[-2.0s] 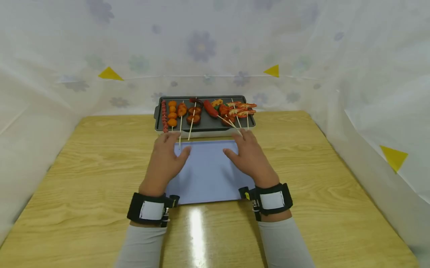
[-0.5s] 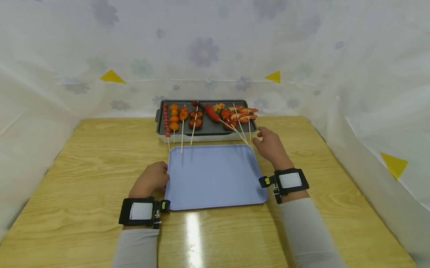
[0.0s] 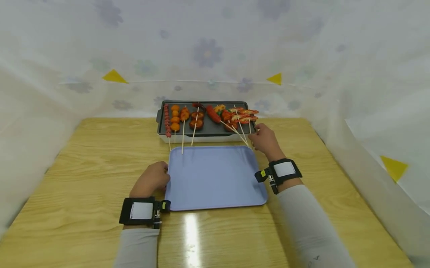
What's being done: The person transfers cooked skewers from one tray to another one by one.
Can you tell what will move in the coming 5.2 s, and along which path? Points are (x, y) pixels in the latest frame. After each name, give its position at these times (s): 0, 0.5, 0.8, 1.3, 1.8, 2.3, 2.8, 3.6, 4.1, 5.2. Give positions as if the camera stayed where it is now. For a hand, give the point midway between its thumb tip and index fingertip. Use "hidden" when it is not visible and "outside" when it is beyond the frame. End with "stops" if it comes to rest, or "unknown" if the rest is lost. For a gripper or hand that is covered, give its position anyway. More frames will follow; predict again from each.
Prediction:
shrimp skewer: (249, 118) (250, 121) (250, 122) (257, 121) (261, 126) (259, 144) (249, 160) stops
right hand: (255, 131) (254, 135) (257, 139) (263, 141) (267, 148) (269, 168) (260, 181) (260, 173) (260, 158) (244, 130)

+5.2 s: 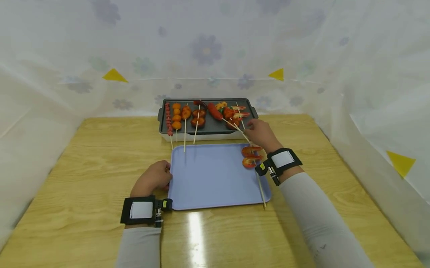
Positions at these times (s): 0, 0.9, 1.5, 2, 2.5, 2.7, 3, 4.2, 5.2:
shrimp skewer: (239, 115) (241, 117) (247, 116) (251, 115) (255, 120) (257, 125) (257, 128) (250, 152) (244, 159)
right hand: (247, 128) (252, 132) (256, 135) (258, 136) (260, 142) (260, 147) (260, 150) (259, 175) (251, 177)

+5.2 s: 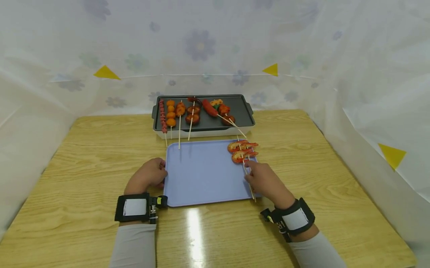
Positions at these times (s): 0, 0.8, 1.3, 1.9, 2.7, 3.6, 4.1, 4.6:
mixed vegetable and meat skewer: (224, 110) (224, 110) (224, 110) (224, 110) (224, 110) (230, 110) (234, 109) (234, 108)
right hand: (247, 173) (241, 166) (241, 158) (243, 129) (238, 128) (248, 125) (248, 124) (248, 128)

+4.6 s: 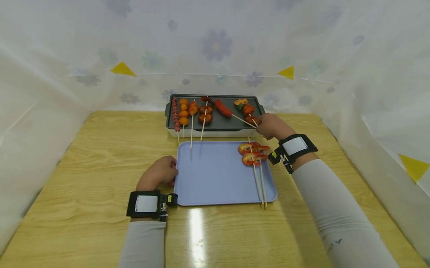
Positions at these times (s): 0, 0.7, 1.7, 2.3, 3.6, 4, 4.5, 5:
mixed vegetable and meat skewer: (248, 109) (250, 109) (264, 104) (269, 110) (241, 149) (241, 152) stops
right hand: (261, 131) (260, 135) (264, 132) (267, 142) (249, 183) stops

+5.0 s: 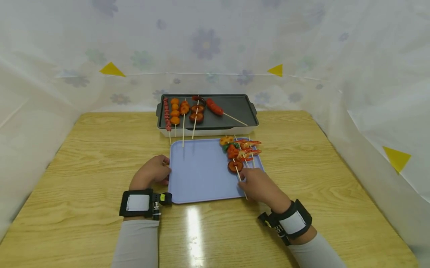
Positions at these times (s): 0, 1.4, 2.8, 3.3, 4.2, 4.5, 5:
red sausage skewer: (215, 108) (215, 108) (215, 108) (215, 108) (219, 107) (220, 106) (222, 100)
right hand: (242, 183) (240, 144) (235, 119) (237, 116) (237, 123) stops

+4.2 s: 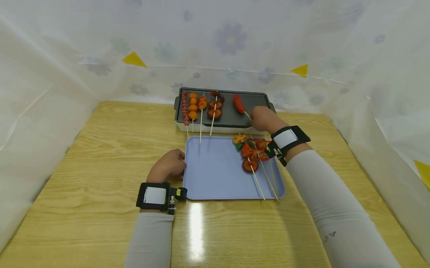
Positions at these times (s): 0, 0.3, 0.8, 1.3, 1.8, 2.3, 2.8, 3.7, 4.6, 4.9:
red sausage skewer: (239, 105) (240, 104) (243, 98) (247, 106) (243, 127) (238, 143) (231, 150) (234, 150) stops
right hand: (256, 123) (255, 122) (254, 122) (254, 136) (255, 158) (250, 171) (243, 174) (241, 174) (273, 136) (289, 135)

